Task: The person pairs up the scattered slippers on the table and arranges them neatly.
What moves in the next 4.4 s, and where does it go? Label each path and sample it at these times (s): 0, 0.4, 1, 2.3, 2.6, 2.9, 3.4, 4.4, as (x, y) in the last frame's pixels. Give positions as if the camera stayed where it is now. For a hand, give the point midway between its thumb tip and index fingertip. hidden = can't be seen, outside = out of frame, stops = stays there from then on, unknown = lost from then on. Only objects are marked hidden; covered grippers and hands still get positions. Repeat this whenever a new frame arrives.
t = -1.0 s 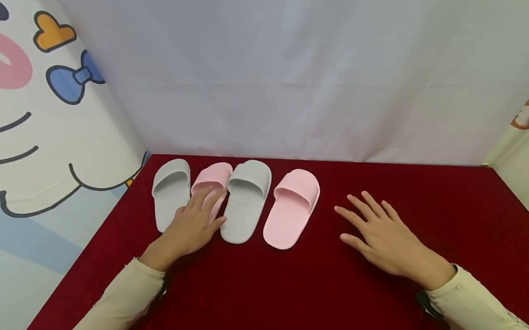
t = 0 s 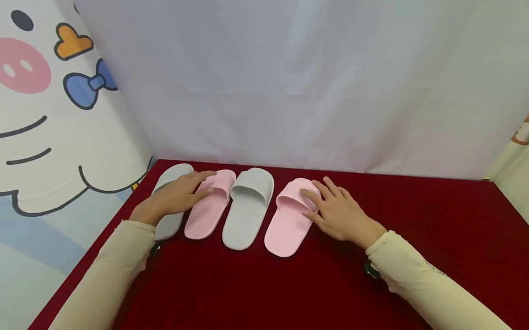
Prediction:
pink slipper: (209, 204) (209, 204) (209, 204) (210, 205) (210, 204) (204, 196) (209, 217) (248, 234)
pink slipper: (292, 218) (292, 218) (292, 218) (289, 219) (293, 218) (307, 219) (331, 222) (358, 232)
left hand: (214, 182) (223, 177) (220, 178) (222, 183) (221, 182) (211, 173) (216, 192) (255, 205)
right hand: (298, 198) (297, 194) (294, 194) (286, 196) (289, 195) (302, 195) (326, 197) (349, 205)

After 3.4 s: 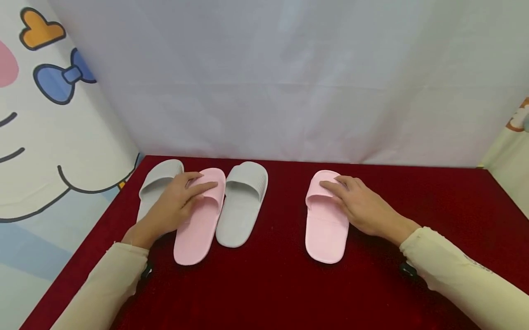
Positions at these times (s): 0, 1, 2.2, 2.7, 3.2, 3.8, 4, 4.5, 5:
pink slipper: (200, 216) (242, 232) (305, 226) (331, 223) (351, 214) (360, 205) stops
pink slipper: (327, 216) (354, 226) (376, 228) (393, 225) (399, 215) (402, 207) stops
left hand: (207, 189) (249, 202) (306, 198) (332, 196) (349, 188) (358, 182) stops
right hand: (321, 191) (345, 199) (358, 199) (377, 196) (385, 188) (386, 180) stops

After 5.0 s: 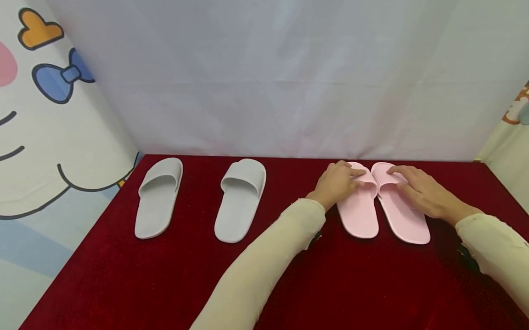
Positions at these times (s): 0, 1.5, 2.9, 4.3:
left hand: (355, 177) (258, 216) (249, 224) (250, 228)
right hand: (382, 178) (382, 177) (290, 195) (238, 173)

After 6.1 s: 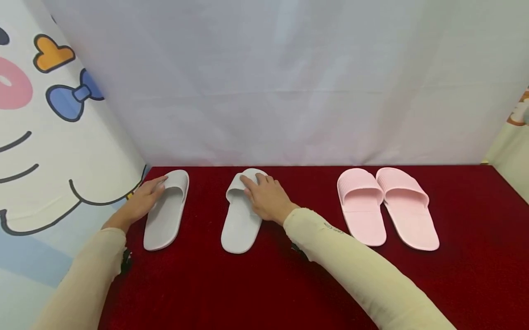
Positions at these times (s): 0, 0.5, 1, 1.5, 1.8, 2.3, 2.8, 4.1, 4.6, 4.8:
light grey slipper: (166, 210) (169, 215) (173, 220) (174, 224) (176, 226) (182, 230) (187, 233) (211, 229) (230, 222) (238, 217)
light grey slipper: (244, 211) (244, 211) (244, 212) (243, 211) (242, 214) (239, 228) (237, 232) (257, 227) (277, 221) (284, 217)
left hand: (170, 179) (172, 187) (176, 193) (178, 196) (180, 196) (186, 199) (189, 201) (213, 196) (232, 190) (239, 185)
right hand: (242, 183) (243, 182) (242, 182) (244, 182) (239, 184) (227, 199) (223, 202) (244, 196) (261, 191) (269, 187)

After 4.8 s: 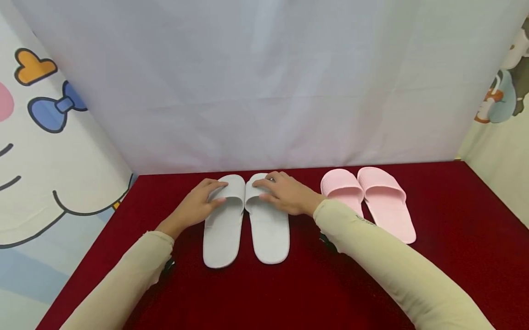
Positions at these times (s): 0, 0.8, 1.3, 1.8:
light grey slipper: (224, 221) (242, 213) (254, 210) (262, 207)
light grey slipper: (269, 218) (286, 212) (298, 210) (305, 207)
left hand: (226, 190) (244, 184) (255, 182) (263, 179)
right hand: (255, 190) (272, 185) (282, 184) (290, 181)

